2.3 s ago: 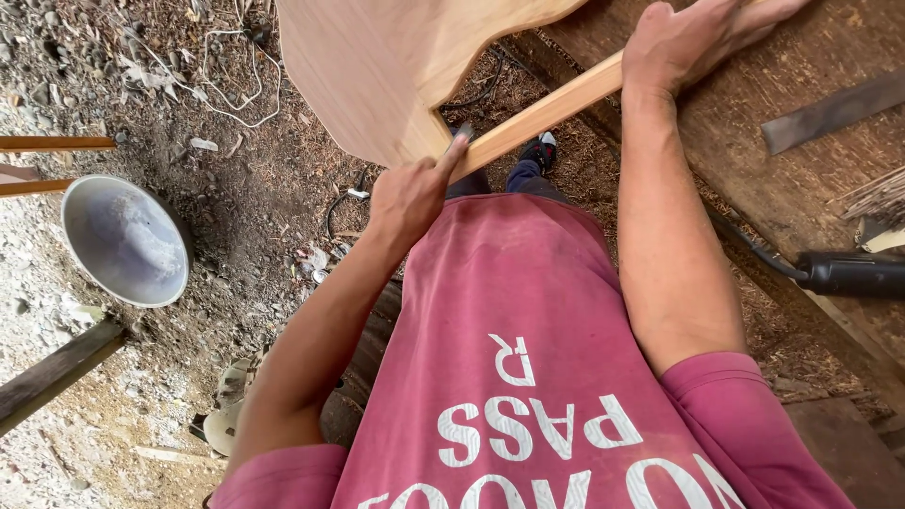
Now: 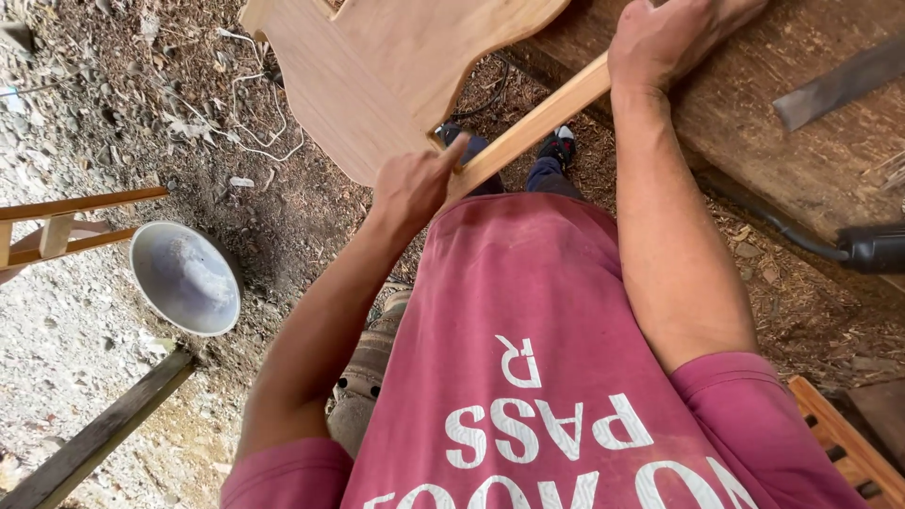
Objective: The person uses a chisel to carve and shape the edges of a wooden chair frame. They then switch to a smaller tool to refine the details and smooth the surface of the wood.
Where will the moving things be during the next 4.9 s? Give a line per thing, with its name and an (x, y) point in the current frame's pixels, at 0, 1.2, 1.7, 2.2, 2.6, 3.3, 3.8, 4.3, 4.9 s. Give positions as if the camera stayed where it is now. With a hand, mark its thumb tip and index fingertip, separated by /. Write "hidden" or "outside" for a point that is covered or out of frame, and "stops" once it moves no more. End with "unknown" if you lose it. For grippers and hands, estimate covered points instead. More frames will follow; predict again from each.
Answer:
light wooden chair back frame: (438, 42) (445, 45) (441, 27) (440, 26) (439, 25) outside outside stops
small dark folded sandpaper strip: (452, 153) (444, 133) (435, 151) (440, 136) (416, 188) (428, 193) (514, 122) (536, 89) outside
left hand: (444, 159)/(461, 135) (423, 145)/(455, 121) (414, 173)/(441, 145) (432, 146)/(432, 157) (408, 193)/(420, 183) (432, 205)/(437, 183) (526, 156)/(505, 87) (548, 91)/(548, 62) (516, 120)/(501, 130)

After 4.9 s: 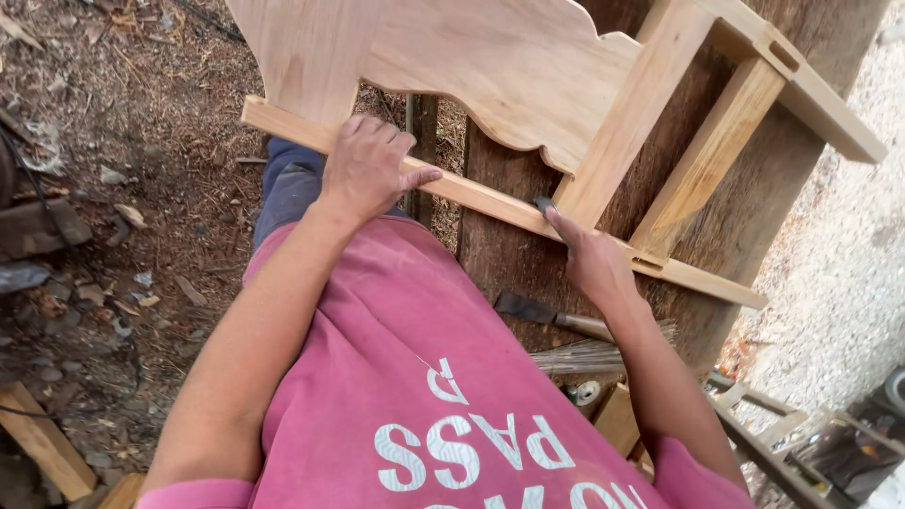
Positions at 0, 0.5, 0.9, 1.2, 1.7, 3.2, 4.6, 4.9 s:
small dark folded sandpaper strip: (546, 209) (561, 193) (548, 213) (546, 207) (560, 223) (555, 213) (557, 215) (573, 238)
right hand: (572, 245)/(542, 209) (607, 248)/(564, 200) (589, 245)/(551, 209) (590, 241)/(550, 206) (599, 254)/(555, 210) (574, 262)/(560, 215) (605, 259)/(558, 209) (606, 275)/(568, 220)

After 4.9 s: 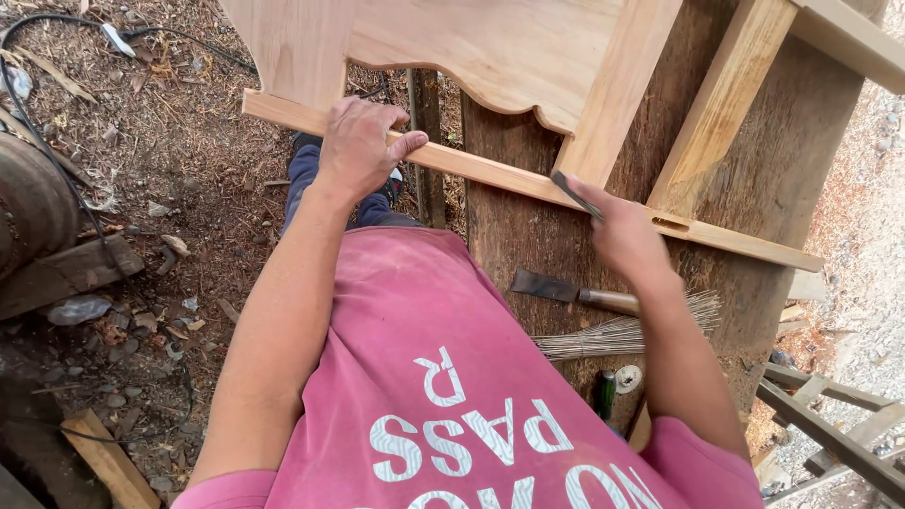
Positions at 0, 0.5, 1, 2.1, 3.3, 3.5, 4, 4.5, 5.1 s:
light wooden chair back frame: (509, 49) (509, 47) (506, 36) (533, 18) outside outside outside outside outside
small dark folded sandpaper strip: (574, 195) (554, 175) (559, 183) (497, 63) outside outside outside outside outside
left hand: (428, 136)/(407, 126) (426, 138)/(407, 121) (410, 150)/(396, 125) (355, 53)/outside outside outside outside outside outside
right hand: (613, 229)/(567, 178) (578, 216)/(555, 161) (596, 237)/(565, 185) (497, 107)/(504, 20) outside outside outside outside outside

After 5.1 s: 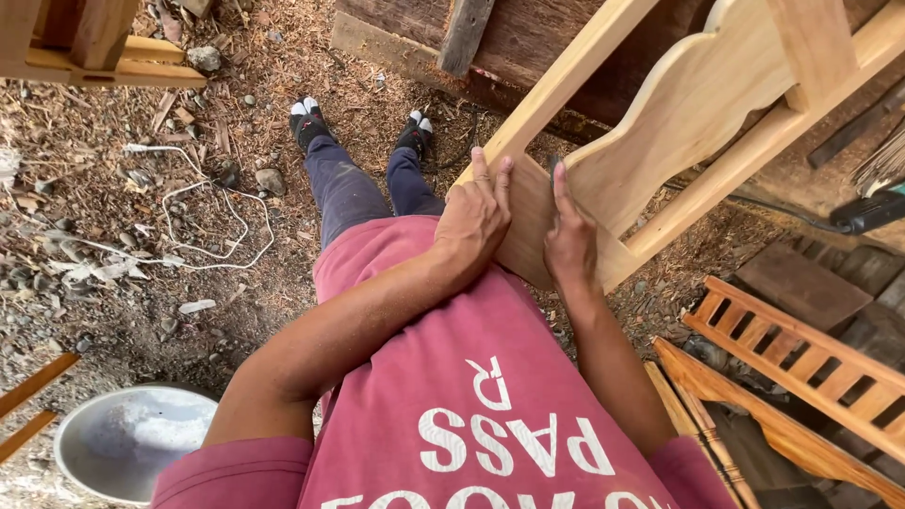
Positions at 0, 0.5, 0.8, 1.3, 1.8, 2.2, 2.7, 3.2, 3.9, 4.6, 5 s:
light wooden chair back frame: (690, 96) (694, 106) (697, 106) (693, 107) (693, 107) (690, 110) (701, 101) (699, 113) (689, 121) (702, 126) (738, 123)
small dark folded sandpaper strip: (554, 173) (554, 156) (560, 153) (560, 170) (569, 201) (550, 162) (552, 169) (547, 162) (561, 165) (566, 172) (604, 218)
left hand: (488, 197)/(506, 160) (490, 203)/(504, 160) (489, 204)/(501, 160) (490, 204)/(503, 159) (486, 200)/(503, 159) (487, 205)/(501, 159) (484, 202)/(504, 161) (485, 205)/(499, 159) (485, 204)/(501, 157) (509, 220)/(513, 159) (581, 180)/(582, 161)
right hand: (560, 215)/(562, 166) (552, 211)/(565, 157) (553, 206)/(564, 154) (564, 219)/(558, 174) (577, 264)/(575, 198) (570, 208)/(547, 164) (572, 221)/(547, 184) (563, 205)/(544, 157) (565, 227)/(562, 166) (563, 188)/(565, 150) (679, 261)/(592, 186)

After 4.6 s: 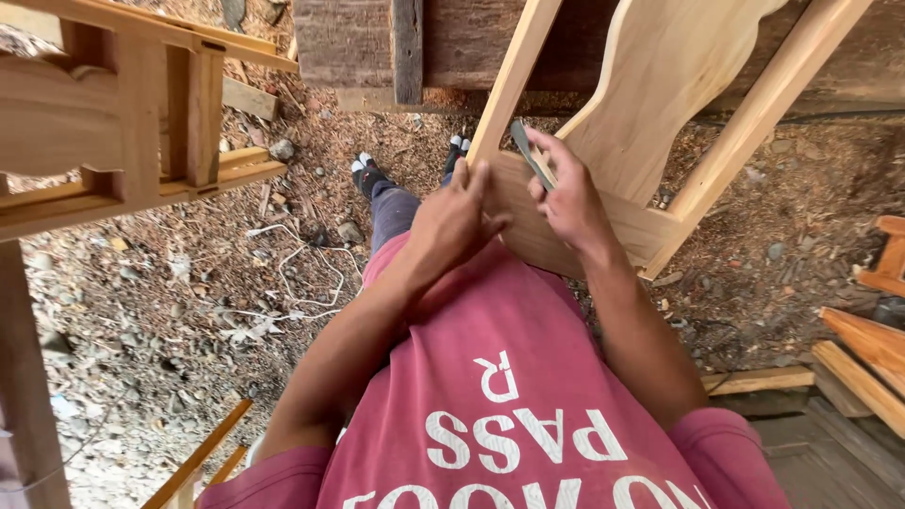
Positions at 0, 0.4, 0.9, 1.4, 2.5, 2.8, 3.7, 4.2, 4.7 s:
light wooden chair back frame: (665, 59) (678, 45) (678, 45) (678, 45) (678, 45) (654, 79) (658, 61) (643, 65) (643, 67)
small dark folded sandpaper strip: (532, 156) (561, 192) (530, 173) (505, 194) (520, 176) (520, 135) (509, 153) (511, 133) (505, 151)
left hand: (500, 217)/(486, 158) (532, 161)/(533, 140) (517, 140)/(516, 134) (501, 156)/(507, 147) (511, 137)/(516, 123) (564, 44)/outside (567, 28)/outside stops
right hand: (531, 172)/(525, 135) (625, 218)/(545, 162) (523, 194)/(528, 146) (488, 211)/(507, 167) (527, 202)/(525, 152) (529, 181)/(524, 130) (510, 194)/(512, 144) (494, 186)/(513, 133) (487, 208)/(511, 145)

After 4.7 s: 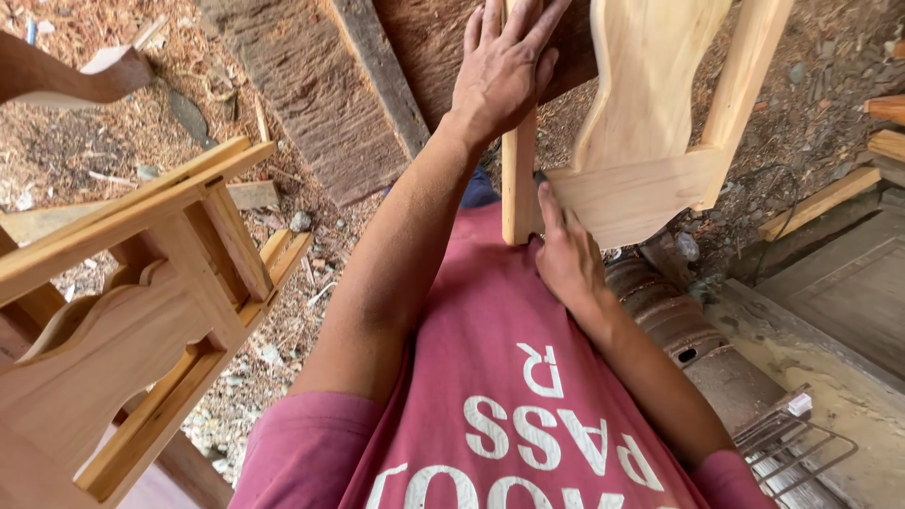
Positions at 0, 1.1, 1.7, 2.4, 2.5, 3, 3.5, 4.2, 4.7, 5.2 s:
light wooden chair back frame: (648, 64) (650, 61) (662, 43) (664, 55) (664, 51) (667, 55) (667, 55) (664, 66) (659, 72) (662, 79)
small dark folded sandpaper strip: (540, 181) (544, 175) (552, 160) (554, 162) (564, 179) (560, 165) (555, 152) (551, 148) (539, 165) (541, 170)
right hand: (547, 236)/(545, 176) (558, 224)/(549, 169) (564, 215)/(559, 159) (597, 203)/(556, 161) (604, 211)/(561, 168) (602, 200)/(558, 163) (576, 195)/(563, 150) (569, 200)/(560, 151) (547, 215)/(547, 160) (532, 224)/(545, 174)

